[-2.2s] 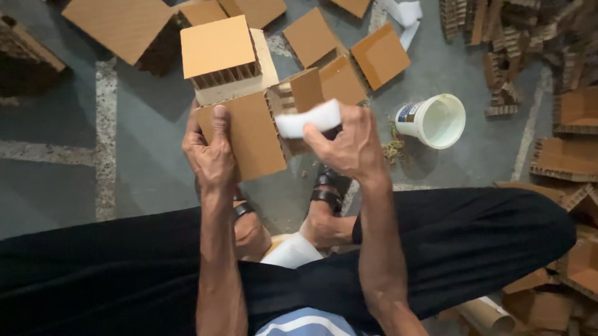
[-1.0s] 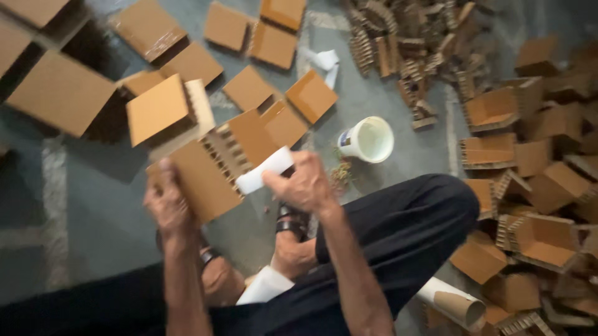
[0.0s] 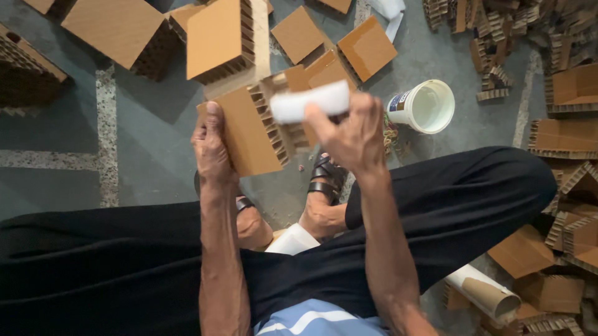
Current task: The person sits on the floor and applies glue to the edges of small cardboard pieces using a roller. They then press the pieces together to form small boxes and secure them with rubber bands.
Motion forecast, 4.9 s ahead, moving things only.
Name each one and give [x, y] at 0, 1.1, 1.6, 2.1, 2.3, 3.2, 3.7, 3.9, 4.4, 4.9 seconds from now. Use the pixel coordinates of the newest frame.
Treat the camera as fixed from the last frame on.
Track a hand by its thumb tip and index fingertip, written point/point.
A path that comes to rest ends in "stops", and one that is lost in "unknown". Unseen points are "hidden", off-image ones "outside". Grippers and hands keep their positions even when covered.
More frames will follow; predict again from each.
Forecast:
three-panel honeycomb cardboard piece: [248, 91] [271, 101] [261, 104] [263, 106] [267, 110] [276, 123] [272, 123] [273, 125] [276, 125] [270, 122]
white foam glue roller: [310, 103] [441, 104] [458, 103] [391, 85] [324, 106] [333, 55] [327, 97] [331, 38] [336, 82] [333, 119]
left hand: [211, 108]/[229, 103] [236, 109]/[234, 87] [221, 102]/[237, 95] [241, 107]/[232, 88] [246, 109]/[228, 84] [259, 123]/[248, 95] [252, 121]/[249, 102] [253, 121]/[251, 102] [255, 120]/[253, 100] [249, 118]/[250, 100]
right hand: [312, 107]/[332, 101] [435, 109]/[442, 109] [458, 101]/[460, 108] [393, 92]/[390, 86] [323, 108]/[334, 91] [329, 62]/[340, 45] [325, 95]/[331, 84] [326, 53]/[334, 41] [332, 86]/[345, 79] [327, 115]/[335, 105]

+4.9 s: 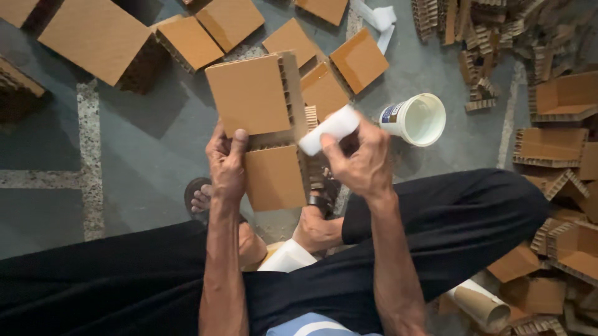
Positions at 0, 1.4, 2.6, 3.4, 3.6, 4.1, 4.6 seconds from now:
three-panel honeycomb cardboard piece: [263, 133] [277, 133] [278, 107] [249, 106] [247, 105] [246, 105] [237, 107]
white foam glue roller: [329, 130] [426, 109] [430, 122] [311, 71] [303, 61] [324, 80] [353, 139]
left hand: [242, 129]/[242, 110] [234, 129]/[240, 111] [238, 124]/[248, 108] [253, 141]/[254, 124] [249, 143]/[249, 122] [245, 145]/[244, 121] [236, 151]/[235, 128]
right hand: [323, 127]/[331, 116] [415, 116]/[424, 107] [443, 114]/[442, 123] [302, 74]/[315, 55] [299, 70]/[308, 55] [313, 93]/[323, 76] [352, 142]/[355, 129]

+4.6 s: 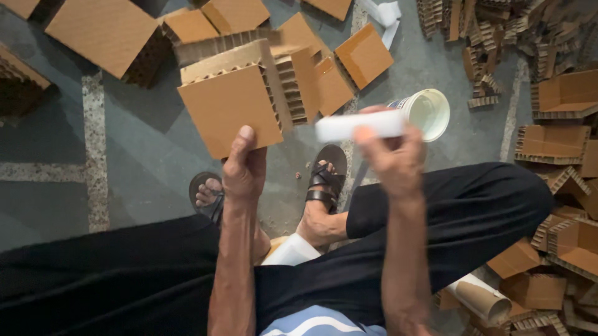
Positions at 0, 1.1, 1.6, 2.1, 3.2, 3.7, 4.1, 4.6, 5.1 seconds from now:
three-panel honeycomb cardboard piece: [245, 91] [261, 122] [260, 118] [260, 114] [261, 115] [264, 126] [264, 128] [260, 124] [236, 117]
white foam glue roller: [361, 126] [438, 101] [422, 114] [273, 137] [281, 146] [257, 116] [229, 77] [254, 111] [285, 111]
left hand: [242, 135]/[241, 112] [255, 164]/[228, 172] [253, 158]/[233, 170] [254, 155]/[238, 169] [258, 155]/[240, 168] [264, 164]/[249, 176] [265, 163]/[253, 175] [262, 161]/[248, 171] [200, 122]/[169, 89]
right hand: [360, 129]/[363, 116] [435, 105]/[442, 102] [432, 101]/[431, 108] [271, 141]/[277, 128] [275, 145]/[281, 142] [251, 118]/[257, 111] [225, 78]/[231, 75] [253, 114]/[258, 111] [278, 114]/[284, 105]

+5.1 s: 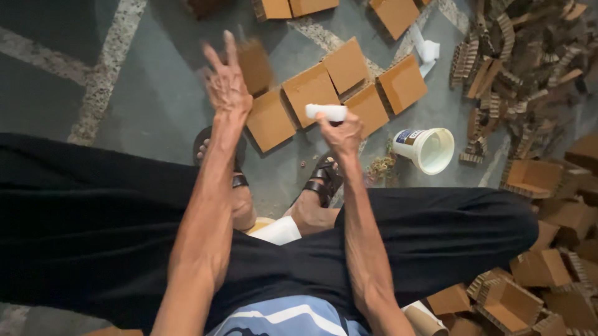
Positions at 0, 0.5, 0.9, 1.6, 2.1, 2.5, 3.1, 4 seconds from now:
three-panel honeycomb cardboard piece: [276, 98] [270, 99] [268, 100] [267, 99] [272, 92] [279, 84] [283, 78] [280, 90]
white foam glue roller: [326, 113] [310, 107] [293, 76] [294, 80] [311, 120] [310, 95] [317, 112] [406, 113]
left hand: [238, 86]/[227, 42] [279, 146]/[277, 130] [279, 145]/[276, 128] [277, 140]/[276, 125] [277, 138]/[276, 123] [285, 124]/[283, 114] [285, 119]/[284, 114] [283, 135]/[284, 122]
right hand: [320, 112]/[327, 108] [304, 108]/[311, 102] [287, 81]/[293, 76] [292, 86]/[296, 78] [305, 122]/[319, 120] [306, 101]/[321, 99] [312, 111]/[329, 114] [400, 124]/[394, 127]

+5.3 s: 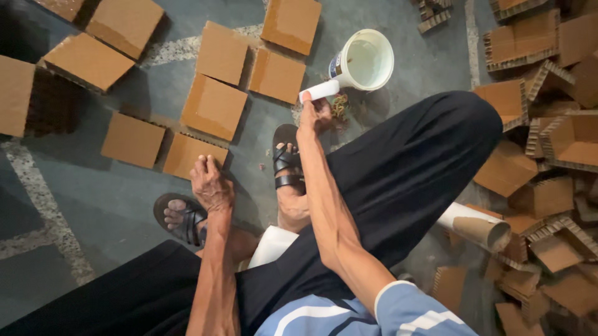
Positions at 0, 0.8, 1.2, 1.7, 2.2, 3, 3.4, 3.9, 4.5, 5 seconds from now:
three-panel honeycomb cardboard piece: [182, 135] [183, 128] [177, 129] [175, 126] [143, 140] [40, 234] stops
three-panel honeycomb cardboard piece: [105, 40] [105, 40] [105, 40] [105, 40] [105, 40] [105, 40] [60, 45] [152, 139] [175, 126] [163, 127]
left hand: [215, 170]/[210, 156] [217, 173]/[205, 156] [195, 168]/[155, 180] [189, 166]/[159, 182] [130, 181]/[103, 190] [105, 81]/[83, 104] [40, 63]/[30, 65] outside [124, 132]/[116, 123] [115, 119]/[109, 113]
right hand: [306, 92]/[315, 88] [246, 104]/[254, 96] [218, 111]/[222, 84] [218, 116]/[225, 88] [190, 125]/[198, 110] [173, 167]/[174, 166] [185, 138]/[186, 141] [257, 95]/[226, 95] [211, 115]/[205, 85] [198, 132]/[191, 111]

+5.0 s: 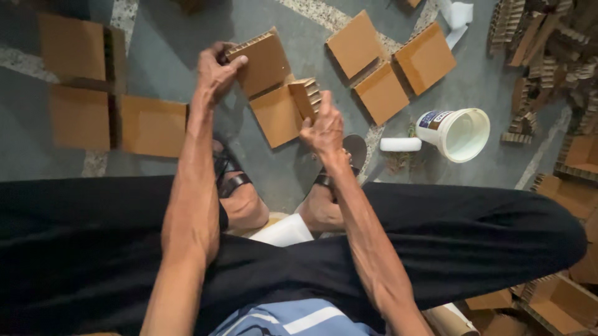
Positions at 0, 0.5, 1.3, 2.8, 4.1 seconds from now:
white foam glue roller: [400, 145] [400, 145] [400, 145] [401, 160] [408, 143]
three-panel honeycomb cardboard piece: [278, 91] [279, 92] [295, 113] [313, 122] [312, 122]
left hand: [246, 58]/[241, 48] [272, 76]/[269, 60] [283, 114]/[301, 84] [328, 107]/[306, 88] [325, 107]/[303, 89]
right hand: [308, 117]/[318, 97] [307, 115]/[316, 95] [305, 121]/[318, 99] [390, 145]/[395, 153] [405, 136]/[392, 138]

